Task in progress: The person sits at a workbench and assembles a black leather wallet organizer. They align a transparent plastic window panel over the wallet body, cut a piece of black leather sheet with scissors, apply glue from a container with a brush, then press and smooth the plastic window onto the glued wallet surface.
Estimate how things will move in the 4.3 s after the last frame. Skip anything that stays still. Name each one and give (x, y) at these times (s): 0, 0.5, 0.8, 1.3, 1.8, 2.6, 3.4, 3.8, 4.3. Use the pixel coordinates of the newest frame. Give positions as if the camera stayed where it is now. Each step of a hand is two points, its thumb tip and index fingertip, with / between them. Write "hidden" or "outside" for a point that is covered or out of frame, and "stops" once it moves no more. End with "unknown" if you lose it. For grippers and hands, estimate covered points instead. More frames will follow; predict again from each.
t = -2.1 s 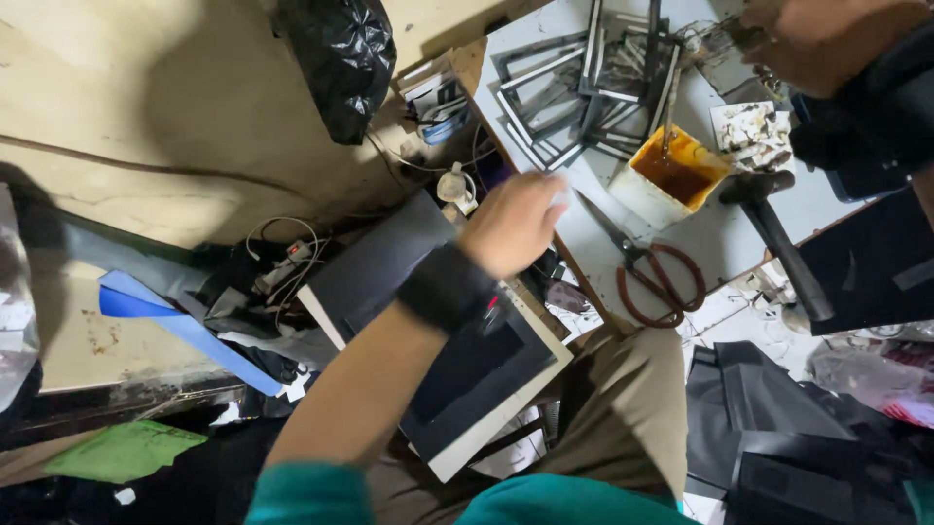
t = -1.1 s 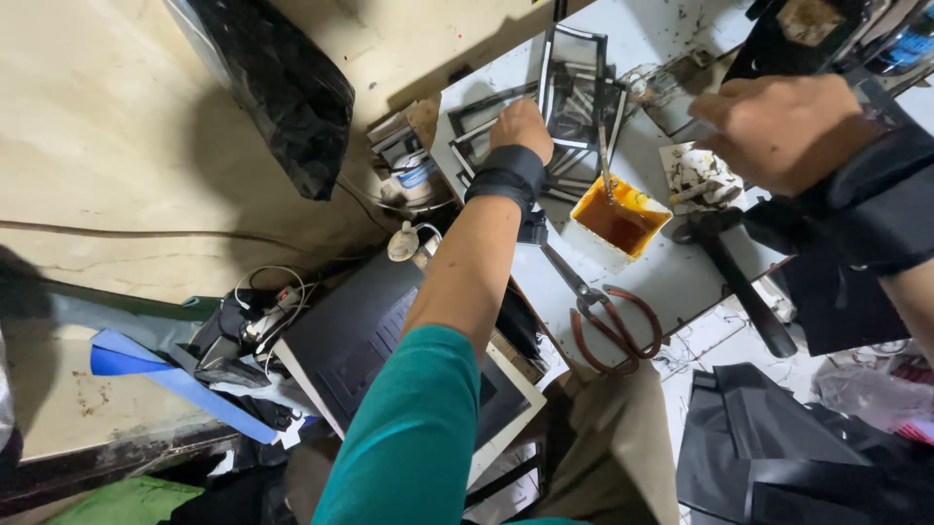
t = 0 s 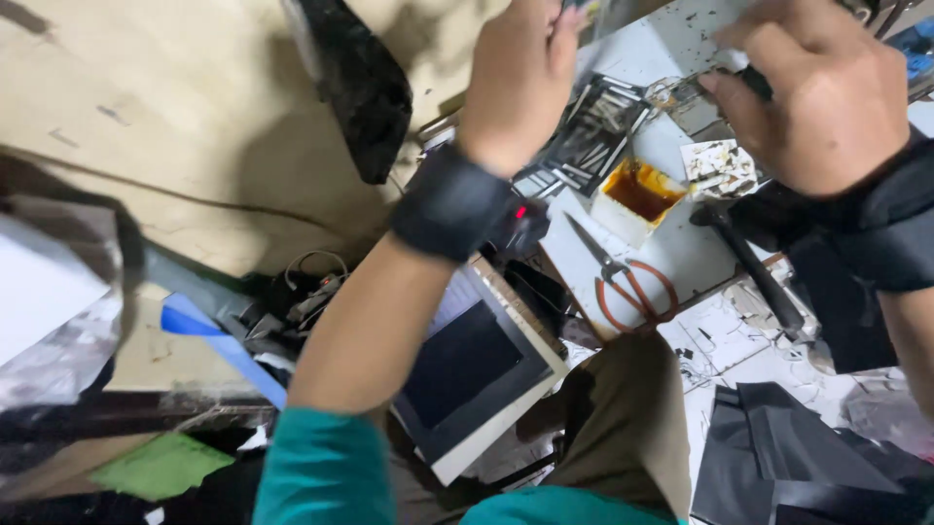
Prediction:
clear plastic window panel with black border: (587, 32) (453, 392) (442, 415) (440, 414) (440, 409) (448, 382) (447, 408) (467, 384) (454, 380)
left hand: (573, 10)/(558, 32) (436, 354)/(444, 335) (428, 372)/(436, 353) (424, 369)/(433, 355) (425, 366)/(435, 350) (385, 331)/(396, 323) (427, 370)/(431, 352) (421, 361)/(422, 353) (427, 367)/(441, 354)
right hand: (710, 75)/(727, 36) (479, 352)/(477, 344) (455, 372)/(452, 373) (454, 369)/(452, 366) (456, 371)/(451, 372) (510, 396)/(514, 393) (470, 387)/(476, 383) (490, 362)/(496, 342) (448, 372)/(443, 365)

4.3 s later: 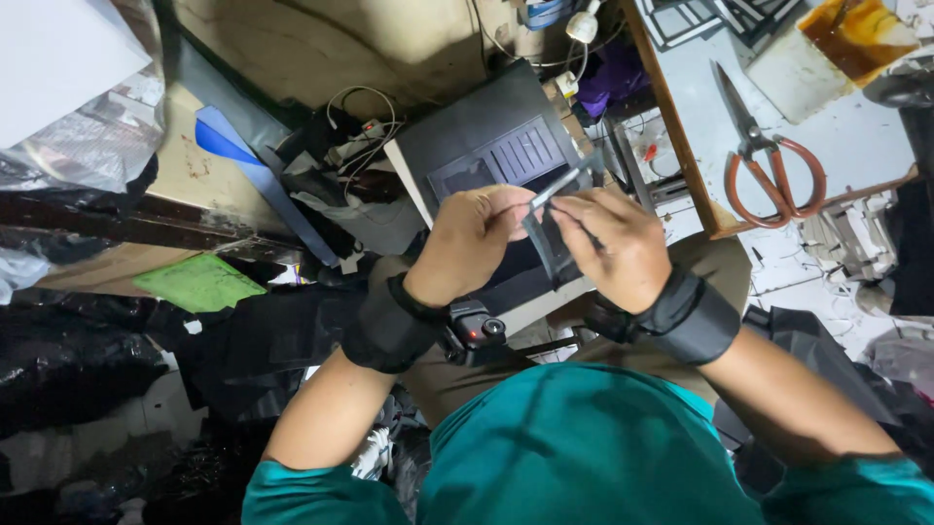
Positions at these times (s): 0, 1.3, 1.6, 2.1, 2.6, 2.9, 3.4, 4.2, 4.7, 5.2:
clear plastic window panel with black border: (562, 219) (498, 166) (531, 194) (515, 161) (494, 166) (493, 172) (495, 173) (494, 176) (464, 197) (498, 215)
left hand: (526, 207)/(541, 197) (443, 155)/(457, 152) (458, 148)/(472, 143) (530, 254)/(540, 240) (534, 236)/(537, 217) (533, 241)/(538, 224) (534, 249)/(540, 232) (529, 243)/(535, 226) (494, 233)/(493, 222) (532, 261)/(531, 243)
right hand: (554, 212)/(548, 204) (603, 287)/(608, 292) (561, 267)/(569, 206) (573, 218)/(601, 181) (552, 256)/(552, 255) (552, 259)/(551, 257) (552, 263)/(553, 262) (556, 257)/(555, 257) (606, 328)/(613, 320) (553, 302)/(564, 251)

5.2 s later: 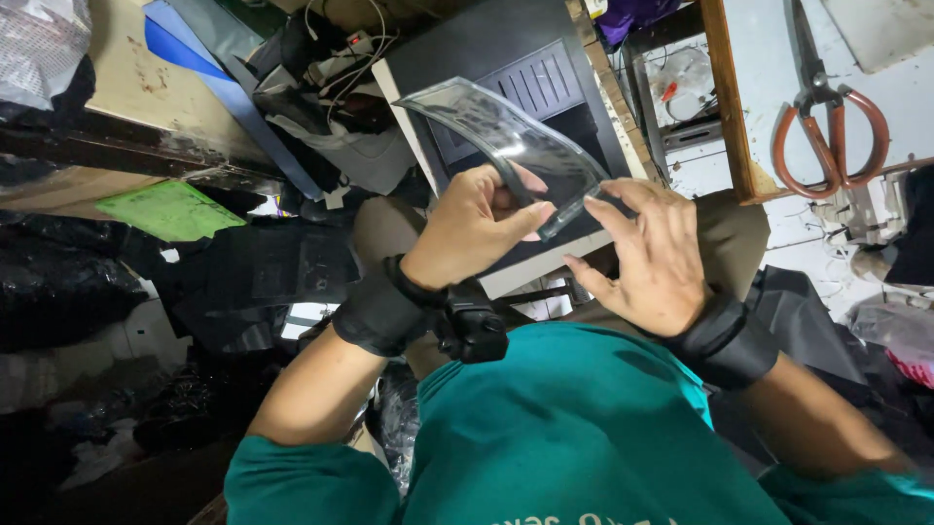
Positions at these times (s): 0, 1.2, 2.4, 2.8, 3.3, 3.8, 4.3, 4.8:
clear plastic window panel with black border: (511, 149) (561, 246) (543, 210) (540, 214) (543, 222) (543, 223) (540, 222) (544, 215)
left hand: (548, 206)/(546, 185) (481, 263)/(474, 266) (467, 221)/(463, 239) (470, 222)/(466, 239) (471, 231)/(472, 244) (473, 229)/(472, 243) (472, 231)/(471, 243) (472, 222)/(467, 241)
right hand: (567, 253)/(586, 196) (628, 239)/(638, 209) (617, 176)/(618, 158) (615, 179)/(615, 160) (614, 187)/(605, 168) (613, 188)/(599, 169) (629, 211)/(602, 170) (623, 187)/(604, 160)

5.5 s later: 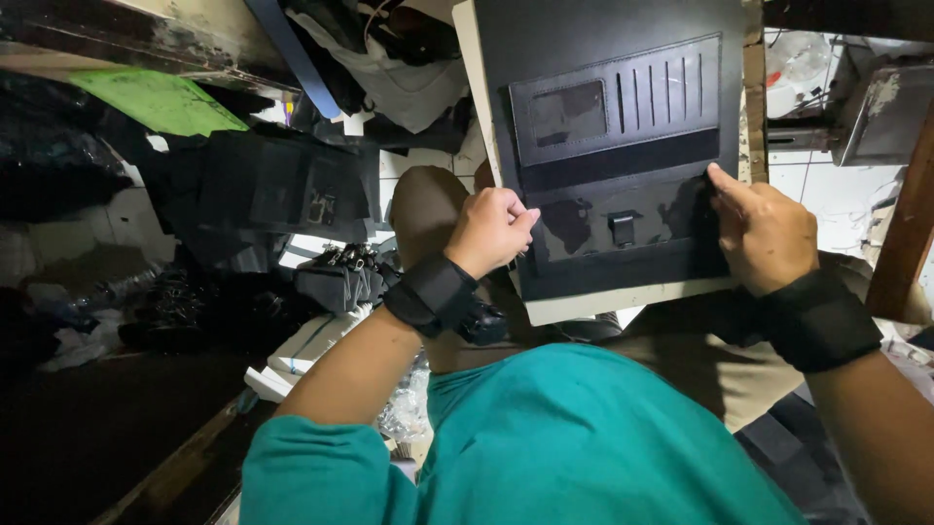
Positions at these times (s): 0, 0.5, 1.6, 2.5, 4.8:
left hand: (537, 211)/(522, 233) (539, 211)/(521, 234) (530, 220)/(523, 230) (540, 220)/(533, 214) (612, 233)/(661, 223)
right hand: (724, 208)/(711, 170) (725, 211)/(714, 174) (709, 217)/(700, 189) (701, 229)/(709, 179) unknown

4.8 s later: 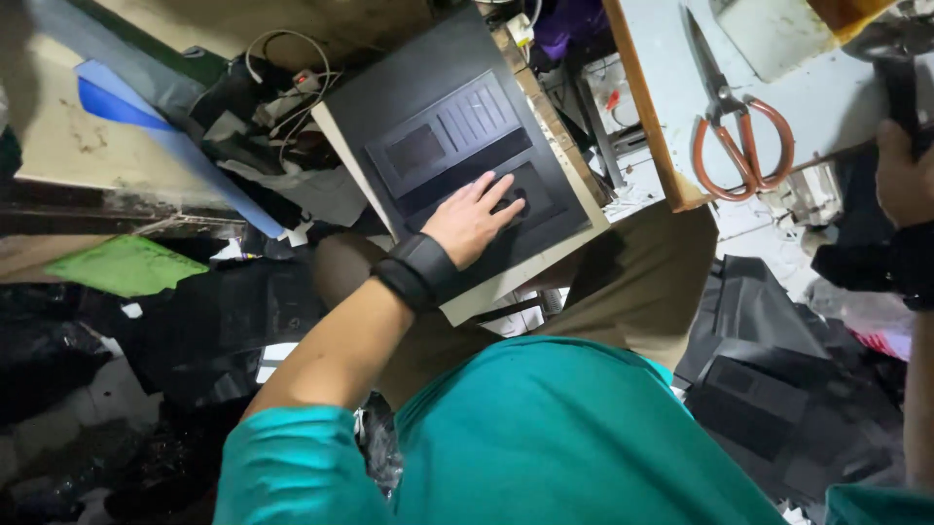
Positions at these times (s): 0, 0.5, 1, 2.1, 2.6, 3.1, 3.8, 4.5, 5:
hammer with black handle: hidden (885, 144) (564, 166) (567, 227) (512, 245) (466, 272) (438, 228) (651, 173) (898, 65)
left hand: (489, 223)/(522, 201) (495, 237)/(529, 192) (494, 238)/(525, 193) (478, 206)/(530, 186) (423, 239)/(446, 159) (422, 244)/(414, 157) (418, 275)/(385, 200) (428, 216)/(402, 179) (419, 213)/(389, 206)

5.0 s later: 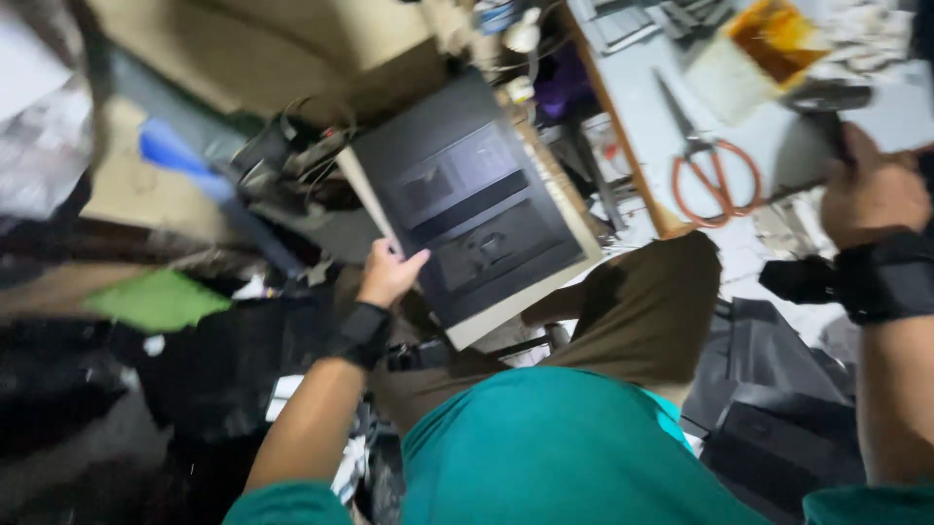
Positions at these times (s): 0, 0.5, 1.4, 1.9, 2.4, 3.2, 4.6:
black leather organizer with card slots: (464, 200) (457, 184) (426, 165) (302, 277) (161, 404) (140, 405) hidden
hammer with black handle: (838, 134) hidden hidden hidden hidden hidden (774, 115)
left hand: (425, 254)/(397, 248) (437, 264)/(419, 272) (455, 230)/(450, 207) unknown
right hand: (837, 170)/(842, 130) (721, 184)/(738, 173) (481, 199)/(485, 201) unknown

